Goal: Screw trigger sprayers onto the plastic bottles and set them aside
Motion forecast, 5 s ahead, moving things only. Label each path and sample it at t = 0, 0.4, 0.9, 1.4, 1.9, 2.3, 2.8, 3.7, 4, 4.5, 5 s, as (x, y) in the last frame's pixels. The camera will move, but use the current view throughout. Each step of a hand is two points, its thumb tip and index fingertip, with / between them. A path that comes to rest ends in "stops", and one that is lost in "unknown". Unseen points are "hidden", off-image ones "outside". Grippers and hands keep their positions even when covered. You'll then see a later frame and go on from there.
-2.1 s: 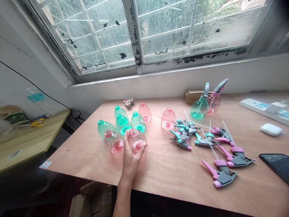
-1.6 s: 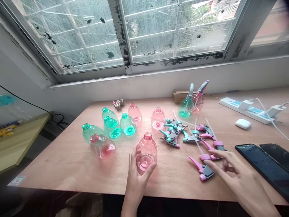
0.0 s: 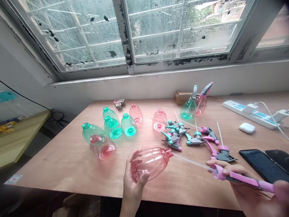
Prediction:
pink translucent bottle: (151, 164) (157, 169) (162, 164) (162, 159) (162, 159) (161, 162) (161, 161) (160, 164) (162, 162) stops
pink and grey trigger sprayer: (239, 178) (197, 173) (200, 171) (202, 170) (205, 169) (203, 174) (203, 173) (199, 175) (203, 174) stops
left hand: (145, 169)/(138, 152) (153, 172)/(146, 152) (163, 178)/(148, 147) (164, 176)/(146, 146) (161, 172)/(147, 146) (162, 174)/(147, 148) (163, 175)/(147, 147) (157, 176)/(147, 148) (162, 176)/(146, 148) stops
right hand: (275, 182)/(221, 175) (204, 164)/(184, 165) (178, 168)/(181, 163) (181, 164)/(182, 159) (185, 164)/(186, 158) (181, 169)/(181, 168) (181, 169)/(181, 165) (177, 172)/(179, 168) (180, 170)/(180, 166) (185, 166)/(184, 168) (183, 167)/(183, 168)

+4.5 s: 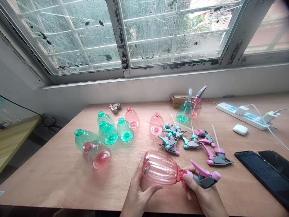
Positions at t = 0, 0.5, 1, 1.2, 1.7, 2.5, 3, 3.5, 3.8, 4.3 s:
pink and grey trigger sprayer: (203, 177) (203, 178) (204, 177) (204, 177) (203, 177) (198, 181) stops
left hand: (160, 184)/(146, 154) (159, 183)/(145, 154) (160, 183)/(147, 155) (160, 186)/(145, 154) (159, 181)/(146, 153) (158, 184)/(144, 155) (159, 186)/(144, 155) (157, 182)/(143, 154) (158, 184)/(144, 156) (155, 180)/(143, 154)
right hand: (183, 173)/(182, 174) (181, 173)/(181, 174) (182, 171)/(182, 173) (181, 172)/(181, 172) (181, 171)/(181, 170) (176, 176)/(178, 175) (177, 176)/(177, 175) (176, 175)/(177, 174) (176, 174)/(177, 173) (177, 177)/(177, 177)

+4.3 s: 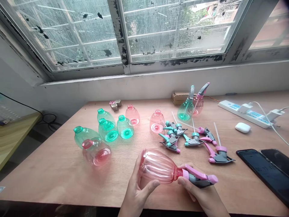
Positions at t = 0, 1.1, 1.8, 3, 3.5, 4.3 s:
left hand: (155, 177)/(144, 151) (161, 183)/(145, 151) (163, 183)/(145, 151) (160, 184)/(145, 152) (161, 188)/(144, 153) (160, 185)/(144, 152)

